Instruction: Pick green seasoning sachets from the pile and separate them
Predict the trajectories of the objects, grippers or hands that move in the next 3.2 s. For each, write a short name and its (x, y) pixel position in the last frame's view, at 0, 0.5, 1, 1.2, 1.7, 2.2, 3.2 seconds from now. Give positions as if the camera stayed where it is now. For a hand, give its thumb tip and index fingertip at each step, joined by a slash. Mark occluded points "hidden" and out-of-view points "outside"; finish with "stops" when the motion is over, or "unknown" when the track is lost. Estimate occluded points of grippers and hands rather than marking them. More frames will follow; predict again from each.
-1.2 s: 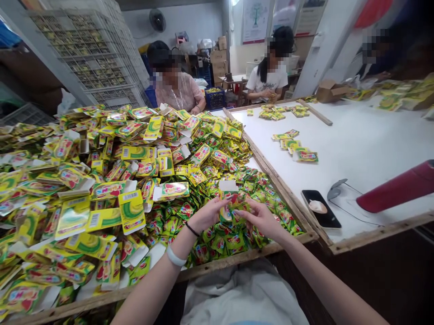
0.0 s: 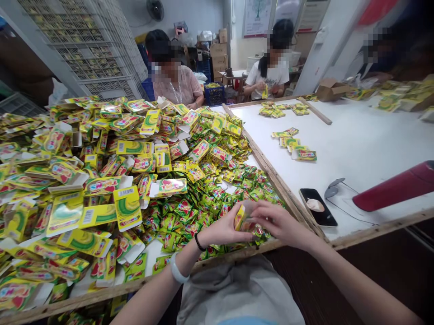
yellow seasoning box: (244, 218) (287, 156) stops
yellow seasoning box: (170, 187) (170, 187) (170, 187) (170, 187) (189, 187) (212, 204) (246, 223)
yellow seasoning sachet: hidden (223, 185) (221, 187) (223, 197) (229, 198) (229, 216) hidden
left hand: (250, 235)/(252, 203) (221, 194)/(224, 193) (219, 191)/(225, 193) (217, 193)/(221, 193) (198, 197)/(204, 189) (212, 197)/(220, 188) (254, 234)/(255, 210)
right hand: (259, 214)/(255, 218) (230, 179)/(226, 175) (227, 198)/(228, 195) (224, 199)/(219, 190) (234, 194)/(227, 194) (236, 208)/(231, 207) (259, 233)/(254, 231)

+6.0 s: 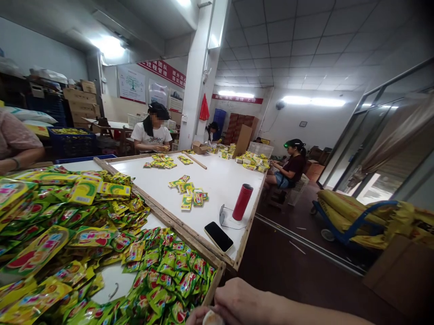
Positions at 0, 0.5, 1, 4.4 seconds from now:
small round white object: (212, 319) (210, 310) (208, 300) (222, 293)
right hand: (216, 313)/(221, 313) (217, 303)/(223, 303) (249, 319)/(250, 317) (258, 265)/(262, 272)

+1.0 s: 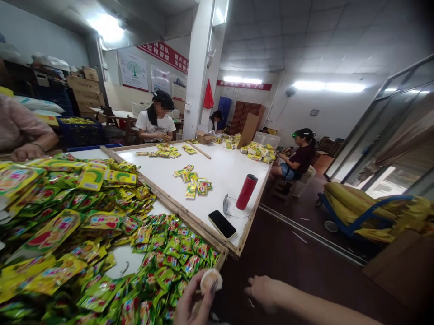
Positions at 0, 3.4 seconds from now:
small round white object: (211, 282) (226, 272)
left hand: (213, 286)/(210, 273) (230, 282)/(228, 269)
right hand: (250, 299)/(250, 297) (260, 252)/(263, 259)

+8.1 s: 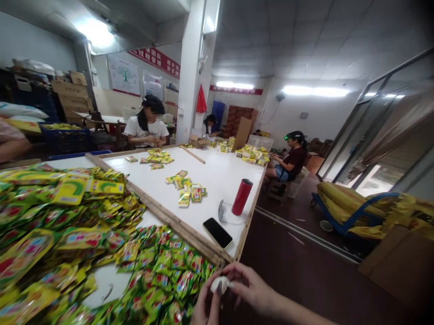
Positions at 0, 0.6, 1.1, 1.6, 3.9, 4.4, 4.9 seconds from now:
right hand: (229, 284)/(223, 274) (228, 291)/(219, 293) unknown

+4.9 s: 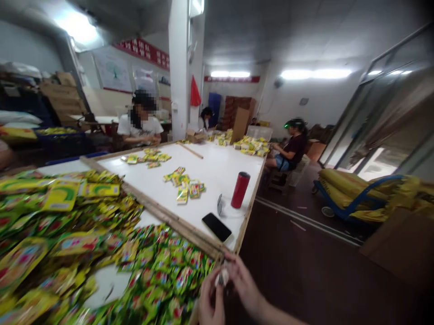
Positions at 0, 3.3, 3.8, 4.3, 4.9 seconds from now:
small round white object: (222, 277) hidden hidden (198, 252) (217, 226)
right hand: (232, 264)/(225, 256) (177, 307)/(171, 303) (182, 301)/(179, 294) (202, 267)/(196, 256) (214, 232)/(213, 220)

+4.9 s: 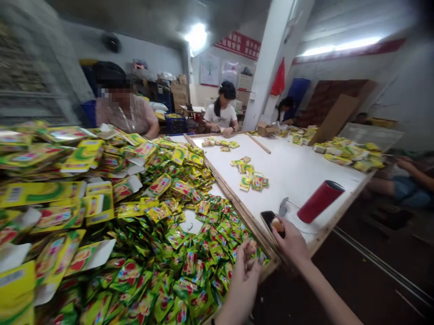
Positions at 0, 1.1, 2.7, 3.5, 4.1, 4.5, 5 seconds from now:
yellow seasoning box: hidden hidden outside outside outside outside (242, 174)
green seasoning sachet: hidden hidden (193, 273) (210, 318) (188, 294) hidden hidden
left hand: (258, 256)/(250, 242) (190, 215)/(189, 219) (76, 290)/(65, 280) outside/(186, 302) outside/(198, 320) outside/(206, 289) (142, 268)/(124, 257)
right hand: (273, 229)/(273, 217) (213, 197)/(214, 200) (190, 283)/(188, 265) (216, 318)/(201, 309) (198, 312)/(185, 304) outside (196, 206)/(192, 193)

